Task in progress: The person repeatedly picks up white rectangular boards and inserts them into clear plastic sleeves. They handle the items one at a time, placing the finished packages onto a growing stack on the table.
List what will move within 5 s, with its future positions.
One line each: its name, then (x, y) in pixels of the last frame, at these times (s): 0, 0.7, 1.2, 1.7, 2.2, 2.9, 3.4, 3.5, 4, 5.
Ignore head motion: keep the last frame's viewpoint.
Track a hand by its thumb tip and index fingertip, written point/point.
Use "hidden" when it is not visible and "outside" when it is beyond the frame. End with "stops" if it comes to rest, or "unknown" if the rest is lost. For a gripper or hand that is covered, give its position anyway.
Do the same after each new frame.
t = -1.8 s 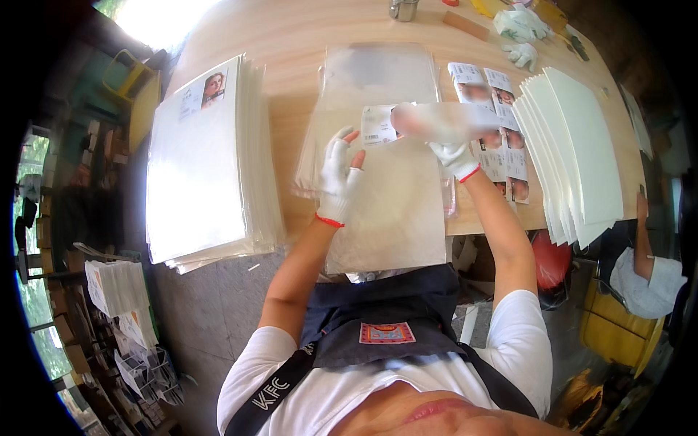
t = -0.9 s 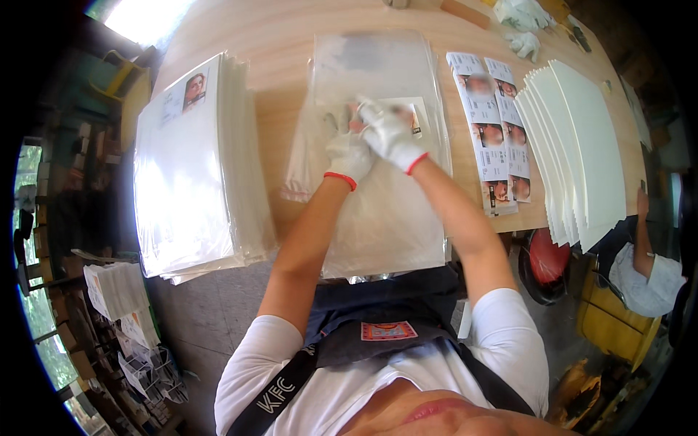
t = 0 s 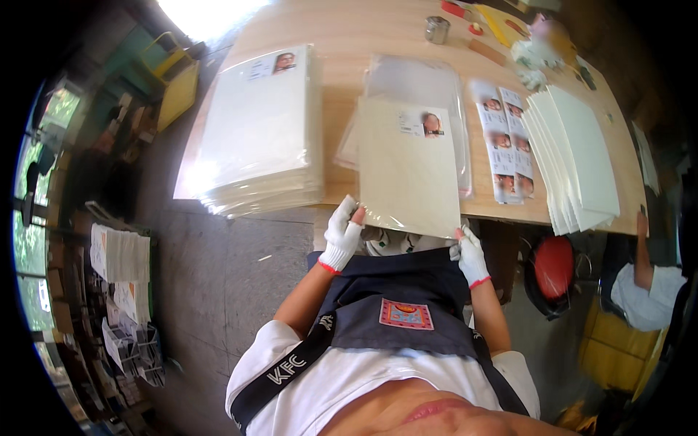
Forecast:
white board in clear plastic sleeve: (408, 166) (262, 117) (255, 117) stops
portrait label sticker: (421, 124) (281, 63) stops
white rectangular board: (585, 150) (585, 150) (589, 158) (575, 140) (498, 192) (472, 208) (467, 212) (465, 215) (429, 204) (426, 154)
clear plastic sleeve: hidden (410, 122) (410, 122) (410, 122) (406, 109) (418, 108) (409, 110) (408, 111) (418, 143) (425, 153)
left hand: (358, 213)/(357, 208) (200, 185)/(193, 169) (280, 236)/(279, 223) (383, 175)/(388, 158) (394, 152)/(396, 145) (386, 148)/(403, 138) (400, 170)/(394, 150) (423, 170)/(421, 154) (420, 228)/(426, 220) (372, 227)/(379, 229)
right hand: (457, 228)/(450, 229) (342, 173)/(342, 189) (591, 212)/(584, 210) (612, 188)/(608, 185) (569, 251)/(559, 230) (510, 273)/(502, 258) (499, 280)/(492, 262) (498, 280)/(493, 263) (450, 264)/(443, 258) (386, 236)/(389, 231)

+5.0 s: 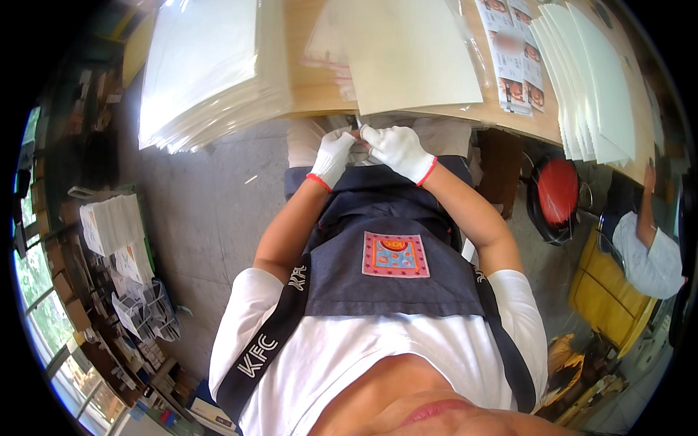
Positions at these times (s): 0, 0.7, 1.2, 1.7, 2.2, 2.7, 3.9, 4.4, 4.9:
white rectangular board: (414, 49) (407, 52) (392, 75) stops
clear plastic sleeve: (412, 47) (408, 50) (393, 73) stops
strip of portrait labels: (530, 51) (530, 51) (530, 51) (530, 51) (524, 37) (524, 54) (516, 50) (516, 51) (511, 44)
left hand: (354, 134)/(362, 136) (354, 137)/(365, 127) (329, 129)/(326, 126) (311, 124)/(310, 116) (475, 114)/(475, 107) (485, 88)/(487, 89) (497, 89)/(497, 92) (500, 89)/(499, 94) (484, 83)/(485, 83)
right hand: (370, 143)/(373, 137) (480, 137)/(484, 125) (454, 120)/(456, 125) (528, 107)/(535, 95) (527, 86)/(524, 77) (515, 114)/(518, 99) (512, 92)/(513, 95) (511, 92)/(506, 96) (520, 74)/(515, 78)

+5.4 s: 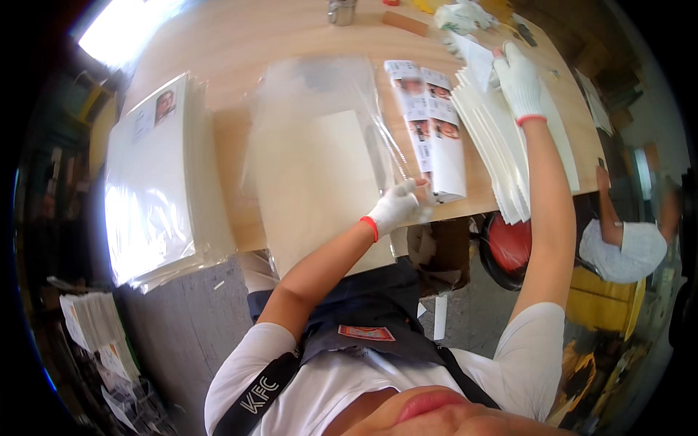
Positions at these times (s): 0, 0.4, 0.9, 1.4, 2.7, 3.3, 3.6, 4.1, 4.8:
white rectangular board: (322, 191) (322, 191) (322, 191) (322, 191) (126, 172) (147, 189) stops
clear plastic sleeve: (321, 189) (321, 189) (321, 189) (321, 189) (126, 172) (147, 189) stops
portrait label sticker: (473, 54) (326, 127) (334, 135) (332, 143) (144, 75) (155, 104) stops
white rectangular board: hidden hidden hidden hidden (548, 151) (548, 151) (542, 137) (535, 119) (408, 263)
left hand: (418, 196)/(420, 195) (351, 202)/(357, 193) (319, 150)/(321, 136) (314, 159)/(312, 141) (112, 261)/(105, 247) (181, 288)/(177, 280) (249, 274)/(250, 259) (316, 207)/(318, 189) (282, 179)/(287, 170)
right hand: (489, 57)/(491, 56) (363, 134)/(360, 111) (361, 147)/(358, 134) (322, 137)/(318, 119) (221, 199)/(231, 209) (478, 186)/(467, 180) (551, 187)/(540, 183) (568, 160)/(563, 155) (480, 281)/(465, 261)

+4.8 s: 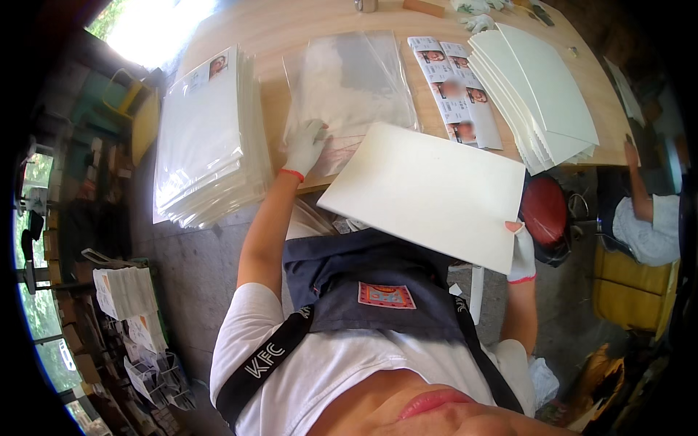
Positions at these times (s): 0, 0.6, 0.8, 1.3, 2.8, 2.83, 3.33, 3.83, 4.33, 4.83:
white rectangular board: (431, 191) (412, 172) (405, 172) (396, 179) (365, 122) (366, 123) (360, 126) (361, 128) (353, 147) (354, 143)
clear plastic sleeve: (347, 100) (332, 88) (327, 88) (351, 108) (365, 120) (366, 121) (360, 126) (361, 128) (352, 146) (354, 141)
left hand: (319, 137)/(323, 130) (315, 147)/(326, 128) (332, 151)/(323, 133) (383, 172)/(380, 157) (341, 207)/(346, 208) (338, 207)/(344, 209) (329, 208)/(334, 211) (329, 208)/(334, 200) (310, 207)/(309, 207) (359, 189)/(363, 167)
right hand: (506, 222)/(491, 206) (468, 226)/(456, 214) (461, 231)/(449, 216) (428, 240)/(425, 236) (368, 200)/(365, 198) (364, 204)/(361, 199) (391, 197)/(389, 195) (452, 199)/(449, 183) (416, 175)/(423, 184) (491, 147)/(493, 132)

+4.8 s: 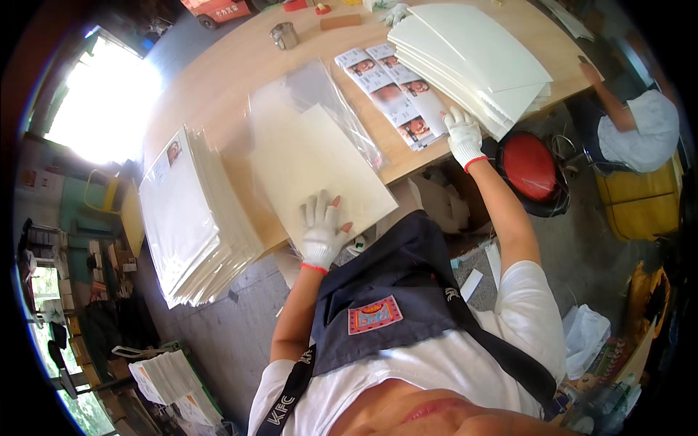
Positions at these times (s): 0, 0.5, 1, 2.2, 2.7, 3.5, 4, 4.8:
strip of portrait labels: (412, 87) (409, 85) (407, 119) (391, 145) (391, 98) stops
white rectangular board: (325, 180) (325, 180) (325, 180) (325, 180) (325, 180) (325, 180) (325, 180) (279, 178)
clear plastic sleeve: (324, 178) (324, 178) (324, 178) (324, 178) (324, 178) (324, 178) (324, 178) (279, 178)
portrait label sticker: hidden hidden hidden (390, 99) (313, 88) (315, 138) (313, 136) (265, 130)
left hand: (339, 221)/(334, 200) (417, 173)/(413, 157) (403, 151)/(407, 146) (371, 149)/(371, 133) (378, 147)/(373, 139) (306, 155)/(296, 142) (307, 152)/(295, 139) (265, 249)/(256, 245)
right hand: (451, 130)/(447, 115) (446, 131)/(441, 117) (446, 177)/(442, 170) (403, 72)/(403, 77) (342, 80)/(338, 74) (341, 125)/(330, 118) (313, 121)/(316, 113) (373, 190)/(372, 194)

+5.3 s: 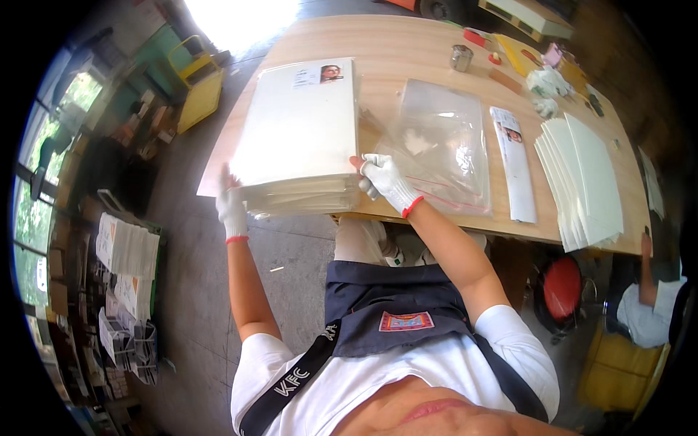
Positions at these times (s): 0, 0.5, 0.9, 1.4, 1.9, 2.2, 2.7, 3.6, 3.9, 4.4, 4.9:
white rectangular board: (297, 122) (311, 117) stops
clear plastic sleeve: (297, 122) (311, 117) stops
portrait label sticker: (318, 75) (334, 74) stops
white rectangular board: (595, 172) (595, 172) (595, 172) (599, 184) (592, 185) (589, 173) (583, 159) (481, 222) (477, 218) stops
clear plastic sleeve: (428, 147) (429, 146) (435, 138) (472, 149) (472, 149) (472, 149) (455, 147) (450, 135) (452, 131) (449, 133) (442, 136)
left hand: (232, 185)/(223, 165) (350, 249)/(351, 237) (433, 203)/(439, 187) (421, 202)/(423, 181) (422, 203)/(424, 183) (413, 203)/(414, 182) (414, 192)/(415, 181) (394, 176)/(398, 167) (393, 173)/(407, 161) (413, 186)/(400, 168) (445, 192)/(444, 183)
right hand: (352, 159)/(358, 174) (465, 167)/(473, 158) (436, 196)/(434, 186) (601, 237)/(597, 233) (618, 228)/(612, 231) (621, 216)/(620, 222) (613, 206)/(609, 200) (529, 258)/(521, 252) (524, 254)/(516, 251) (517, 264)/(510, 254) (514, 262)/(508, 255)

